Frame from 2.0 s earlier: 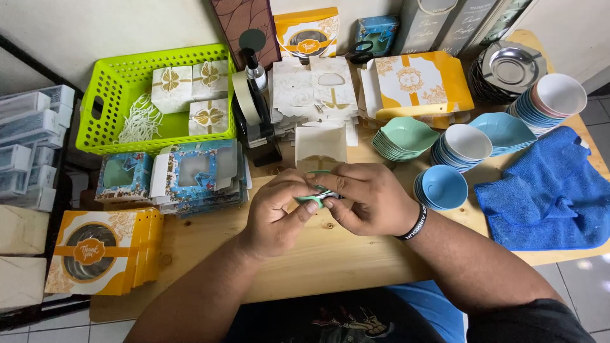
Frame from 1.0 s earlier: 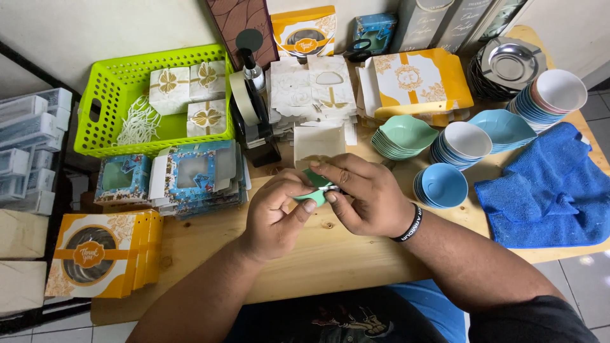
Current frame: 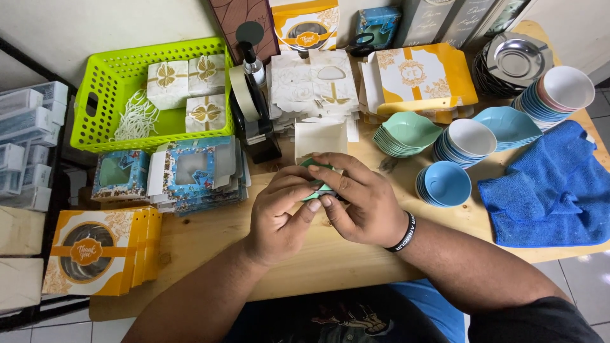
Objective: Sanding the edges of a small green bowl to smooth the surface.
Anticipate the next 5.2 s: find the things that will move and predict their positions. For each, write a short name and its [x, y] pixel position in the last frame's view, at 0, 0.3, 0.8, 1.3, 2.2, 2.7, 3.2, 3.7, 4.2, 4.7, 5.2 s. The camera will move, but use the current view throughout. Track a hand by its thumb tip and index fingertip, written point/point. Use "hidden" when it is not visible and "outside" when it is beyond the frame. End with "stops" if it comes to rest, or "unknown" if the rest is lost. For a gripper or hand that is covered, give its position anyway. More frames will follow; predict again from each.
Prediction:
small metal trimming tool with black handle: [332, 192] [333, 192] [334, 193] [335, 193] [334, 194] [336, 196] [334, 193] [355, 157] [336, 193] stops
left hand: [319, 198]/[325, 187] [319, 199]/[326, 187] [319, 200]/[325, 192] [320, 198]/[326, 191] [320, 199]/[327, 195] [319, 201]/[325, 196] [321, 199]/[325, 194] [319, 200]/[324, 190] [312, 201]/[320, 193] [312, 196]/[316, 196] [305, 190]/[309, 198]
right hand: [323, 194]/[305, 168] [324, 192]/[305, 168] [327, 193]/[307, 173] [327, 190]/[308, 174] [326, 192]/[306, 175] [328, 192]/[303, 174] [327, 193]/[304, 175] [358, 161]/[340, 128] [331, 198]/[317, 169] [319, 203]/[311, 170] [318, 205]/[310, 172]

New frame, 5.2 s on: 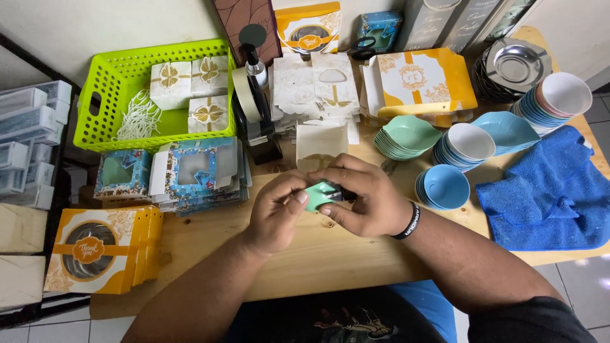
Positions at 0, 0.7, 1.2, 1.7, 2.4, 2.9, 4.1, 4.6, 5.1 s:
small green bowl: [317, 194] [316, 190] [314, 187] [312, 177] [313, 177] [312, 179] [315, 185] stops
left hand: [306, 191]/[310, 199] [314, 196]/[320, 196] [318, 199]/[325, 196] [324, 206]/[326, 201] [321, 200]/[322, 194] [320, 202]/[323, 196] [317, 207]/[321, 202] [318, 206]/[324, 201] [317, 203]/[323, 197]
right hand: [319, 207]/[311, 174] [328, 192]/[311, 168] [327, 194]/[309, 172] [326, 202]/[306, 177] [328, 193]/[310, 163] [328, 194]/[307, 167] [331, 195]/[308, 173] [330, 192]/[308, 175] [329, 189]/[307, 175]

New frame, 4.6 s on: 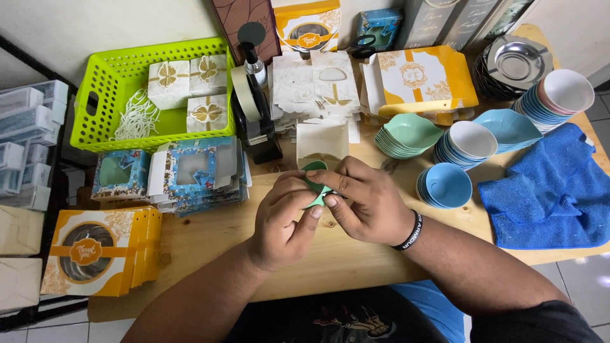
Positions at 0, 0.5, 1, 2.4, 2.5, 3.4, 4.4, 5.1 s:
small green bowl: [315, 184] [314, 184] [313, 183] [314, 184] [314, 184] [298, 166] [297, 170] [300, 171]
small metal trimming tool with black handle: [336, 194] [335, 193] [336, 193] [348, 201] [348, 201] [336, 185] [346, 182] [341, 186]
left hand: [318, 205]/[325, 200] [318, 203]/[323, 197] [320, 204]/[324, 199] [320, 203]/[323, 203] [320, 203]/[323, 203] [312, 189]/[313, 190] [310, 189]/[315, 191] [315, 194]/[316, 196]
right hand: [331, 191]/[309, 174] [330, 189]/[308, 174] [329, 190]/[309, 171] [328, 198]/[329, 193] [329, 195]/[332, 194] [330, 190]/[317, 156] [334, 187]/[331, 170] [330, 190]/[332, 180]

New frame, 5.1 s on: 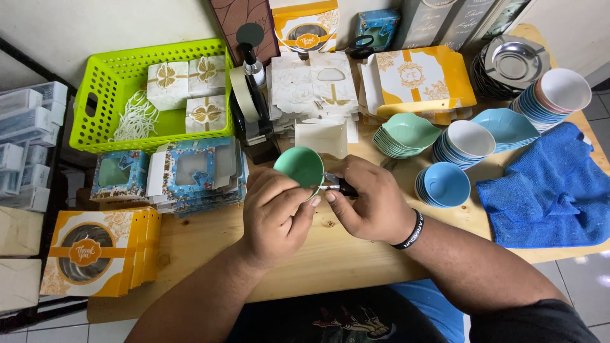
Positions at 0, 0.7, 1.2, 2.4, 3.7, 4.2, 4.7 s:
small green bowl: [298, 171] [300, 173] [299, 173] [301, 172] [320, 185] [320, 191] [323, 200]
small metal trimming tool with black handle: [339, 186] [339, 187] [338, 187] [359, 193] [364, 171] [346, 201] [355, 190]
left hand: [313, 194]/[315, 195] [316, 196]/[314, 196] [314, 197]/[314, 198] [315, 196]/[316, 195] [309, 193]/[319, 192] [308, 193]/[308, 202] [331, 221]/[331, 172]
right hand: [328, 190]/[330, 180] [331, 193]/[334, 183] [328, 190]/[331, 184] [331, 199]/[332, 185] [343, 173]/[336, 148] [316, 212]/[323, 194] [328, 204]/[316, 176]

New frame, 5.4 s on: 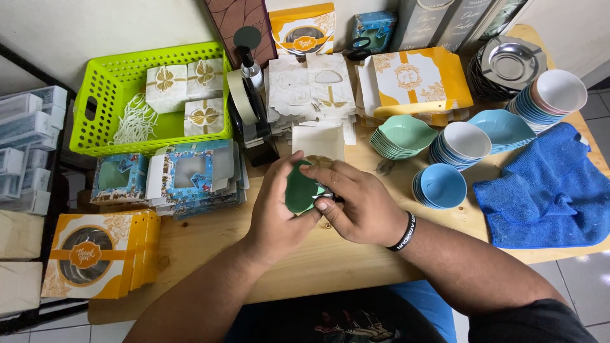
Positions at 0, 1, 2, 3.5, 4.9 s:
small green bowl: [303, 188] [302, 186] [303, 189] [304, 192] [307, 203]
left hand: [324, 204]/[301, 152] [322, 200]/[299, 153] [324, 203]/[303, 154] [327, 208]/[311, 156] [329, 218]/[316, 164]
right hand: [313, 194]/[296, 163] [321, 187]/[300, 169] [323, 196]/[306, 172] [326, 191]/[301, 167] [330, 189]/[301, 177]

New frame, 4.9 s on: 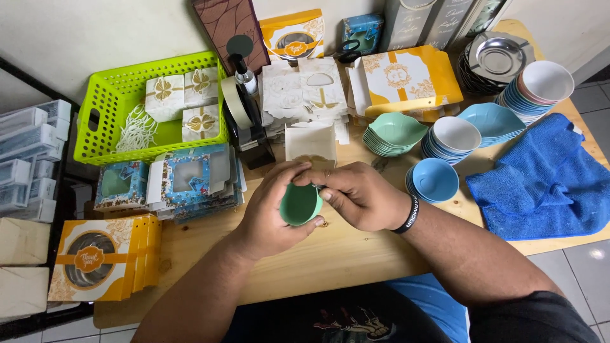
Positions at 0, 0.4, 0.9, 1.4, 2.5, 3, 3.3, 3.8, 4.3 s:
small green bowl: [300, 202] [300, 204] [296, 199] [296, 200] [310, 185] [309, 186] [309, 188] [306, 192] [297, 186]
small metal trimming tool with black handle: [322, 189] [322, 190] [337, 184] [327, 187] [336, 183] [331, 196] [325, 206] [335, 195] [326, 186]
left hand: [322, 216]/[307, 164] [321, 220]/[309, 168] [311, 225]/[300, 165] [291, 226]/[296, 170] [292, 198]/[294, 197] [293, 195]/[293, 196] [292, 195]/[292, 195] [314, 218]/[301, 156] [316, 212]/[290, 157]
right hand: [321, 187]/[292, 176] [322, 188]/[295, 180] [317, 212]/[300, 166] [309, 215]/[305, 170] [299, 205]/[316, 166] [311, 196]/[313, 178] [316, 197]/[309, 184] [301, 212]/[312, 175] [325, 190]/[303, 158]

